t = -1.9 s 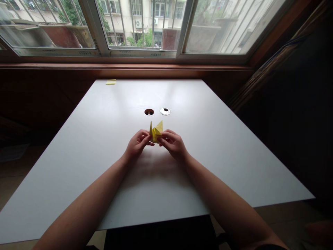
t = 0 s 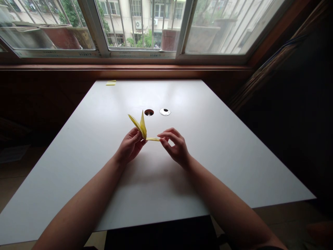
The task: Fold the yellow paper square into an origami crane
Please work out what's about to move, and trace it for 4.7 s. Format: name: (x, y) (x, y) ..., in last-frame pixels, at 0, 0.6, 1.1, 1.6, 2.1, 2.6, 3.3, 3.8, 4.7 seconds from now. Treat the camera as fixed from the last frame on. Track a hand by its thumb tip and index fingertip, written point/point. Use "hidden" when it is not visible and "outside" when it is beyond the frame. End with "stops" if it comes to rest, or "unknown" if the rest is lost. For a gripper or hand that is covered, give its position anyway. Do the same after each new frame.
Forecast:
yellow origami paper: (143, 131) (152, 135) (153, 134) (156, 136) (153, 135) (156, 140) (155, 135) stops
left hand: (143, 132)/(144, 130) (148, 136)/(151, 134) (152, 140)/(153, 137) (153, 142)/(154, 139) (151, 138)/(150, 137) (154, 142)/(153, 135) (152, 139)/(153, 138) (153, 139)/(150, 134) (152, 140)/(150, 139)
right hand: (161, 141)/(158, 137) (164, 136)/(162, 130) (162, 138)/(167, 124) (163, 136)/(166, 124) (156, 142)/(156, 133) (159, 139)/(157, 137) (158, 140)/(157, 137) (160, 137)/(162, 128) (161, 137)/(157, 136)

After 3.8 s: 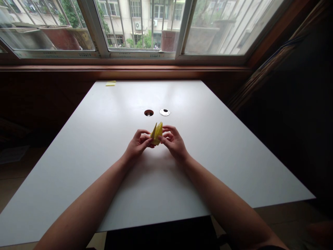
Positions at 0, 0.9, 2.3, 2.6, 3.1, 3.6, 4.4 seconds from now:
yellow origami paper: (157, 134) (157, 135) (157, 135) (157, 134) (158, 139) (159, 135) (159, 141)
left hand: (153, 140)/(150, 135) (153, 141)/(150, 139) (151, 141)/(151, 140) (153, 143)/(153, 143) (153, 144)/(153, 145) (154, 145)/(155, 141) (154, 143)/(156, 141)
right hand: (160, 138)/(162, 128) (161, 138)/(158, 137) (162, 138)/(160, 135) (163, 135)/(160, 136) (161, 142)/(159, 138) (162, 138)/(162, 139) (162, 142)/(158, 139)

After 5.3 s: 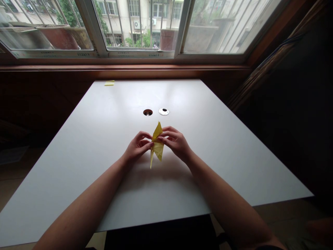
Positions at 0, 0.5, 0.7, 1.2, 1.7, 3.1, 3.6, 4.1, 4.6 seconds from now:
yellow origami paper: (158, 141) (157, 140) (155, 141) (152, 139) (153, 137) (154, 138) (147, 135) (151, 137) (157, 137)
left hand: (153, 144)/(151, 139) (155, 145)/(155, 137) (154, 144)/(154, 137) (151, 141)/(152, 137) (148, 137)/(148, 135) (151, 139)/(147, 133) (146, 136)/(143, 133) (151, 140)/(151, 141) (151, 140)/(152, 132)
right hand: (160, 139)/(157, 139) (162, 137)/(158, 134) (160, 140)/(156, 136) (161, 140)/(156, 133) (159, 141)/(159, 137) (158, 141)/(159, 131) (158, 142)/(156, 132) (154, 145)/(158, 139) (156, 142)/(157, 134)

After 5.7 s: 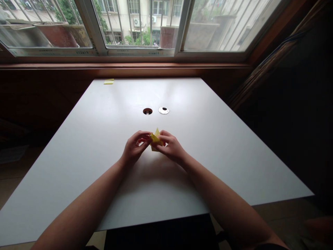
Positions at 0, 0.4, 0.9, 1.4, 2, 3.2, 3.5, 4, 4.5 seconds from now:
left hand: (152, 141)/(151, 135) (152, 142)/(151, 136) (152, 142)/(151, 140) (152, 143)/(152, 140) (152, 146)/(155, 145) (154, 142)/(151, 138) (154, 143)/(152, 139) stops

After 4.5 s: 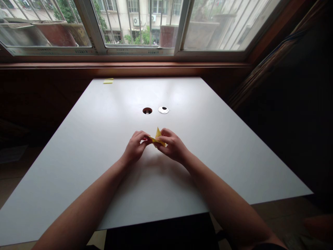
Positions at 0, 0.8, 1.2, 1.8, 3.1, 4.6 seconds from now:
left hand: (152, 140)/(152, 141) (153, 140)/(153, 139) (152, 139)/(151, 138) (154, 141)/(153, 140) (151, 140)/(151, 139) (145, 134)/(149, 132)
right hand: (156, 144)/(156, 145) (155, 143)/(153, 142) (158, 137)/(155, 138) (158, 138)/(155, 137) (160, 135)/(159, 134) (158, 144)/(156, 142)

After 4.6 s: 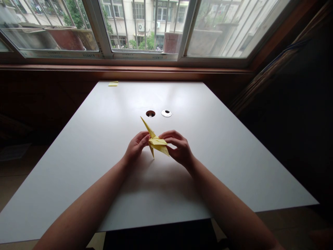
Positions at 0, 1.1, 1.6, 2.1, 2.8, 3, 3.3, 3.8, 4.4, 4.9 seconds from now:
yellow origami paper: (157, 142) (162, 132) (160, 135) (162, 136) (162, 130) (161, 132) (159, 134) stops
left hand: (149, 136)/(152, 134) (152, 138)/(152, 130) (155, 142)/(154, 134) (154, 140)/(153, 133) (153, 140)/(155, 136) (156, 144)/(157, 139) (155, 145)/(158, 142) (155, 144)/(156, 142) (155, 144)/(155, 140) (154, 142)/(154, 141)
right hand: (161, 147)/(160, 144) (167, 135)/(172, 122) (162, 140)/(160, 137) (163, 138)/(160, 135) (164, 136)/(162, 137) (164, 135)/(162, 139) (162, 137)/(161, 142) (160, 140)/(159, 142) (161, 139)/(157, 140) (159, 140)/(156, 141)

